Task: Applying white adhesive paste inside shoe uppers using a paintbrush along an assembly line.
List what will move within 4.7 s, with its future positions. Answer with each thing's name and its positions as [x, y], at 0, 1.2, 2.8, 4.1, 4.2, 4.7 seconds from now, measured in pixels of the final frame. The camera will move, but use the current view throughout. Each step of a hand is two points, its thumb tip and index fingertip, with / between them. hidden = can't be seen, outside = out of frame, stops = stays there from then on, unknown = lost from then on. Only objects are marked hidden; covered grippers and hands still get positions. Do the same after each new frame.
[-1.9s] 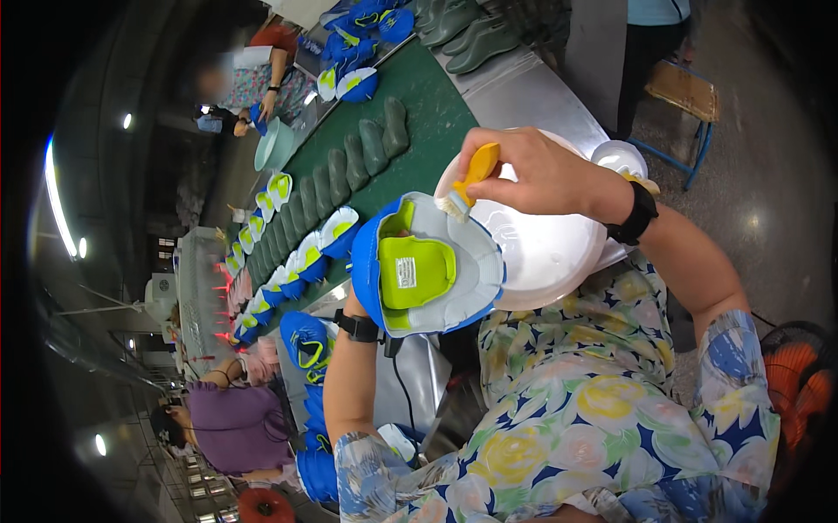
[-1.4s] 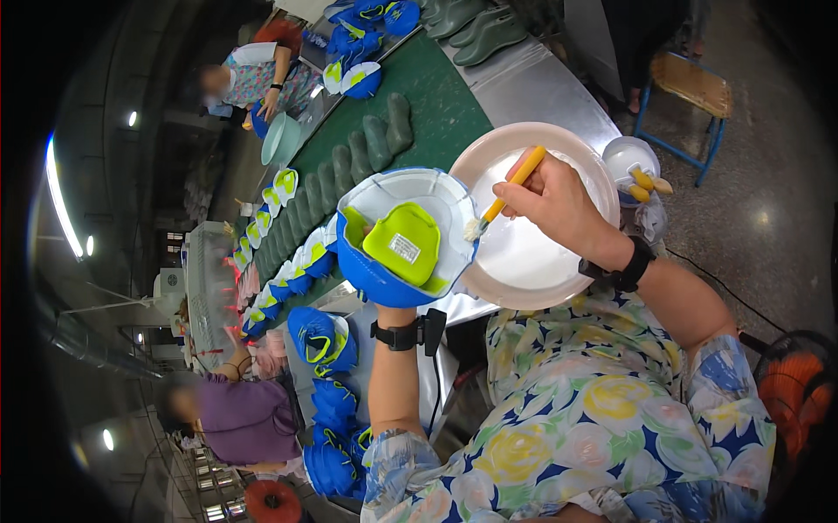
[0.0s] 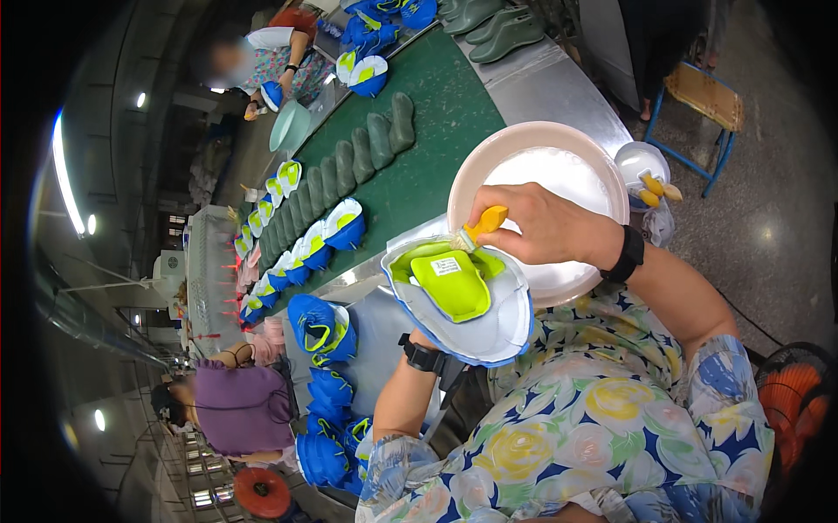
yellow-handled paintbrush: [481, 228] [482, 263] [564, 212] [534, 211] [526, 214] [532, 207]
blue shoe upper with lime lining: [457, 293] [468, 299] [371, 210] [338, 236] stops
blue shoe upper with lime lining: hidden hidden hidden [409, 322] [409, 322] [390, 307]
left hand: [433, 265]/[465, 249] [416, 281]/[436, 251] [363, 234]/[356, 233] [400, 356]/[383, 338] [396, 354]/[376, 331] [374, 308]/[369, 289]
right hand: [485, 238]/[484, 221] [512, 279]/[494, 276] [571, 205]/[566, 191] [532, 219]/[535, 210] [524, 222]/[527, 212] [531, 217]/[529, 202]

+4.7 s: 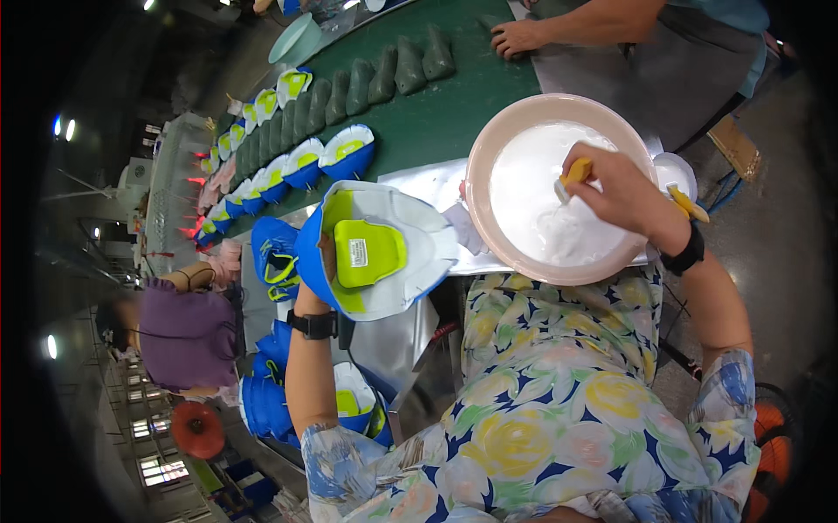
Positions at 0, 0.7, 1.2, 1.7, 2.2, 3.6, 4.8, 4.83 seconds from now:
yellow-handled paintbrush: [574, 178] [586, 143] [556, 164] [586, 142] [584, 173] [537, 209] [620, 178] [620, 182]
blue shoe upper with lime lining: [375, 250] [453, 185] [427, 158] [421, 149] [448, 164] [484, 250] [379, 157] [373, 153]
left hand: [359, 247]/[356, 224] [399, 160]/[430, 132] [373, 153]/[379, 134] [361, 146]/[366, 129] [427, 150]/[421, 126] [418, 216]/[437, 190] [376, 168]/[374, 160] [369, 166]/[365, 156]
right hand: [570, 187]/[571, 172] [581, 149]/[592, 140] [554, 162]/[561, 160] [583, 139]/[592, 136] [575, 181]/[587, 163] [561, 232]/[548, 226] [626, 176]/[630, 160] [627, 181]/[631, 166]

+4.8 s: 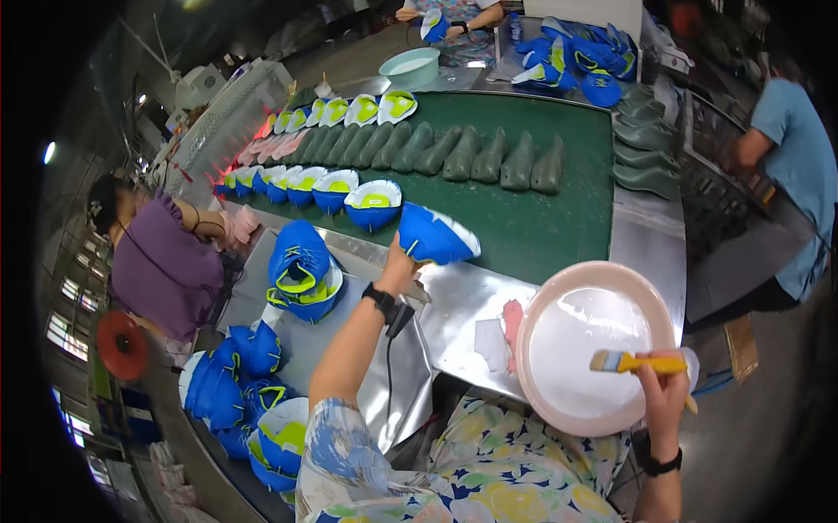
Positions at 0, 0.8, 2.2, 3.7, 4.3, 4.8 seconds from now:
yellow-handled paintbrush: [636, 362] [619, 359] [569, 341] [553, 356] [622, 332] [642, 312]
blue shoe upper with lime lining: [437, 235] [388, 225] stops
blue shoe upper with lime lining: [209, 384] [189, 397] [393, 357] hidden hidden hidden
left hand: [417, 236]/[416, 224] [234, 367]/[200, 346] [383, 377]/[392, 356] unknown
right hand: [643, 363]/[651, 352] [636, 354]/[636, 343] [568, 350]/[572, 341] [544, 368]/[550, 355] [618, 337]/[622, 326] [636, 317]/[644, 305]

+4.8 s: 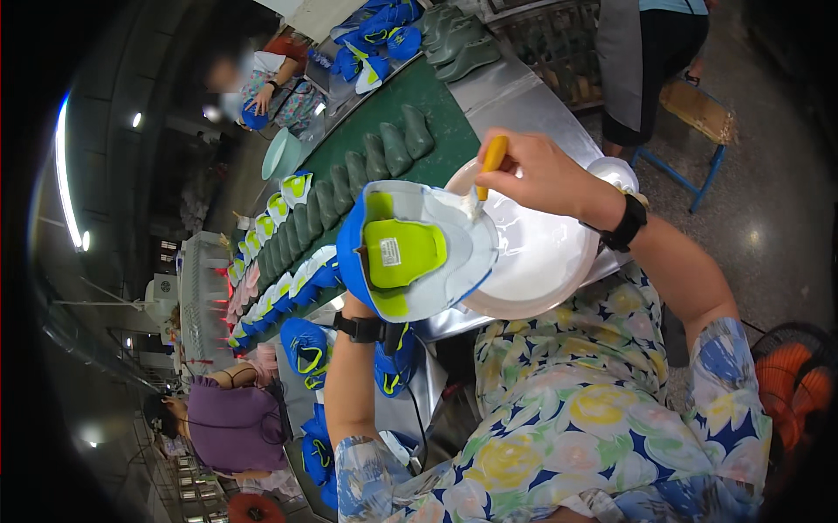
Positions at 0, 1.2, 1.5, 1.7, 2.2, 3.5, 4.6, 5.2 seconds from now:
yellow-handled paintbrush: [487, 173] [483, 222] [431, 304] [445, 256] [473, 228] [481, 195] [483, 267] [507, 198]
blue shoe upper with lime lining: hidden [431, 284] [481, 344] [463, 302] [460, 297] [395, 272] [323, 254] [323, 254]
blue shoe upper with lime lining: [397, 360] [397, 360] [397, 360] [397, 360] [397, 360] [397, 360] [380, 336] [392, 294]
right hand: [481, 181]/[487, 166] [484, 239]/[483, 219] [443, 319]/[432, 305] [451, 271]/[447, 257] [478, 238]/[473, 220] [483, 202]/[482, 187] [483, 275]/[483, 263] [506, 206]/[505, 196]

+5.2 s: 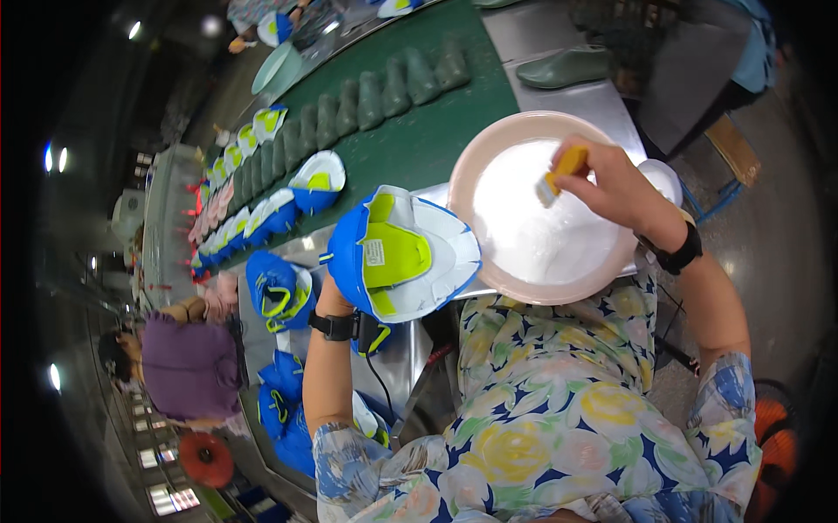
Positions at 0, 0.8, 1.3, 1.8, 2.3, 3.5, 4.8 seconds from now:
yellow-handled paintbrush: [560, 174] [558, 174] [558, 192] [493, 244] [531, 180] [534, 202] [521, 206]
blue shoe upper with lime lining: [402, 254] [445, 196] [430, 188] [498, 300] [490, 266] [461, 265] [330, 191]
blue shoe upper with lime lining: [372, 335] [372, 335] [372, 335] [372, 335] [372, 335] [372, 335] [381, 310]
left hand: [351, 223]/[371, 204] [395, 193]/[385, 158] [398, 188]/[389, 159] [464, 231]/[485, 215] [419, 279]/[447, 212] [412, 220]/[439, 204] [384, 328]/[388, 300]
right hand: [558, 183]/[558, 171] [554, 172]/[564, 169] [553, 198]/[559, 184] [498, 264]/[501, 247] [530, 186]/[533, 170] [543, 223]/[540, 203] [523, 211]/[524, 202]

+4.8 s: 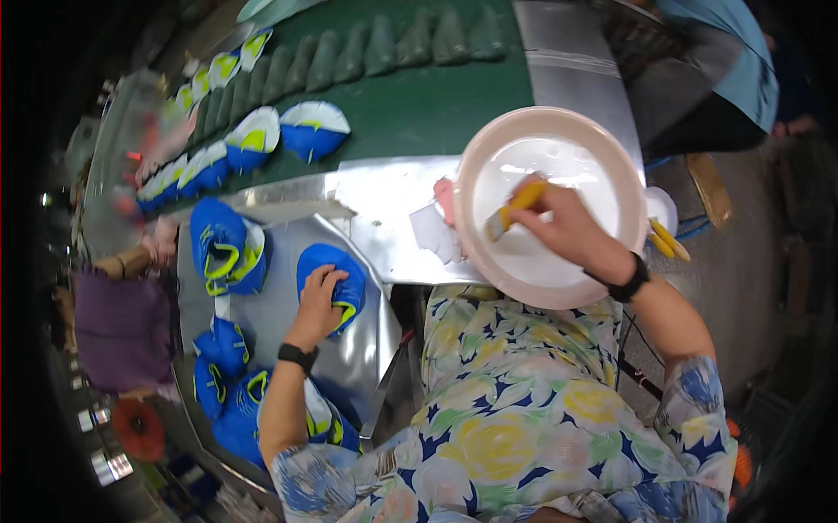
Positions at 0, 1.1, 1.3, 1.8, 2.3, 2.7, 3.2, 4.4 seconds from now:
yellow-handled paintbrush: [515, 209] [597, 174] [602, 184] [558, 209] [579, 250] [525, 255] [523, 282] [525, 285]
blue shoe upper with lime lining: [330, 285] [451, 225] [451, 191] [435, 159] [473, 277] [487, 290] [484, 298] [462, 302]
left hand: [333, 306]/[341, 276] [392, 184]/[403, 157] [408, 193]/[416, 165] [428, 178]/[429, 149] [440, 209]/[457, 190] [441, 226]/[467, 216] [442, 224]/[474, 221] [399, 237]/[419, 218]
right hand: [517, 215]/[518, 205] [599, 183]/[605, 168] [594, 187]/[604, 180] [560, 203]/[560, 201] [566, 269]/[592, 252] [533, 270]/[533, 265] [530, 295]/[535, 286] [530, 290]/[522, 285]

